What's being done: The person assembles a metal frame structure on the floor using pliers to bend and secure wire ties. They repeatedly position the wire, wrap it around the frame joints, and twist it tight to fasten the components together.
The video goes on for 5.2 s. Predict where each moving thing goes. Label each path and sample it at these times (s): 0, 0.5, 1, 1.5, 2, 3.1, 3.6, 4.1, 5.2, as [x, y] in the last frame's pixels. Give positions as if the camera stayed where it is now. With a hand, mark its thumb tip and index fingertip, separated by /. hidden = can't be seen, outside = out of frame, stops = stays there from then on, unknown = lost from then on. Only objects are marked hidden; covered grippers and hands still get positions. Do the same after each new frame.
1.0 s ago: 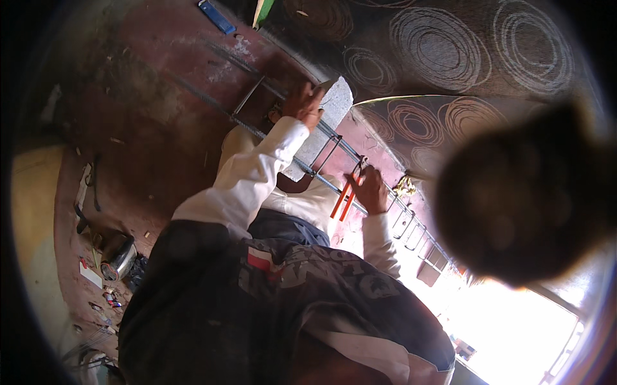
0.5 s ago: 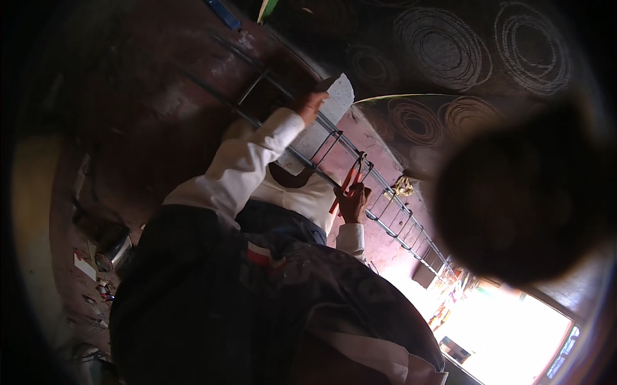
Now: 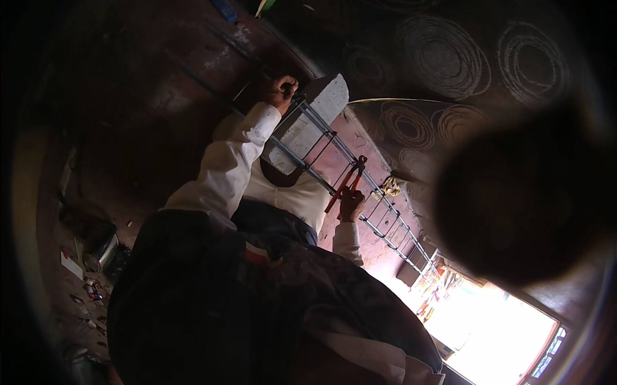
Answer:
orange-handled pliers: [350, 179] [397, 184] [358, 117] [336, 89] [335, 85] [355, 77] [350, 76] [339, 86] [363, 142]
left hand: [294, 87]/[296, 84] [297, 83]/[297, 81] [315, 84]/[321, 81] [314, 83]/[318, 80] [318, 80]/[325, 63] [361, 84]/[348, 78] [352, 87]/[346, 78] [358, 88]/[350, 89] [311, 143]/[315, 136]
right hand: [346, 189]/[349, 196] [403, 192]/[403, 171] [372, 129]/[366, 116] [355, 90]/[343, 84] [352, 83]/[342, 79] [369, 87]/[370, 80] [354, 72]/[354, 66] [354, 72]/[348, 60] [357, 158]/[366, 160]

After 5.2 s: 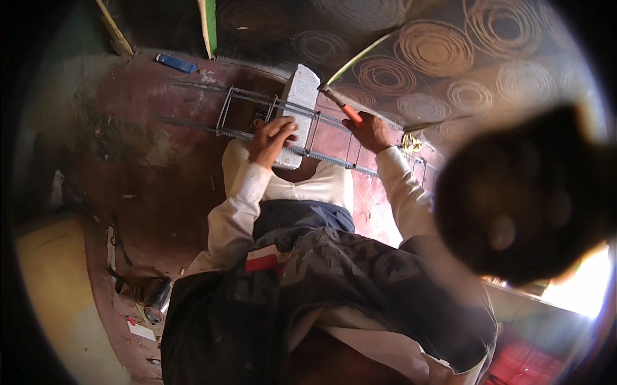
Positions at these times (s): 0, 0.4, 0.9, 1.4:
orange-handled pliers: [344, 107] [337, 185] [382, 195] hidden
left hand: [291, 126]/[294, 121] [317, 183]/[321, 186] [313, 137]/[309, 125] [181, 214]/[175, 207]
right hand: [345, 123]/[357, 121] [341, 196]/[344, 201] [374, 209]/[370, 210] [365, 233]/[362, 237]

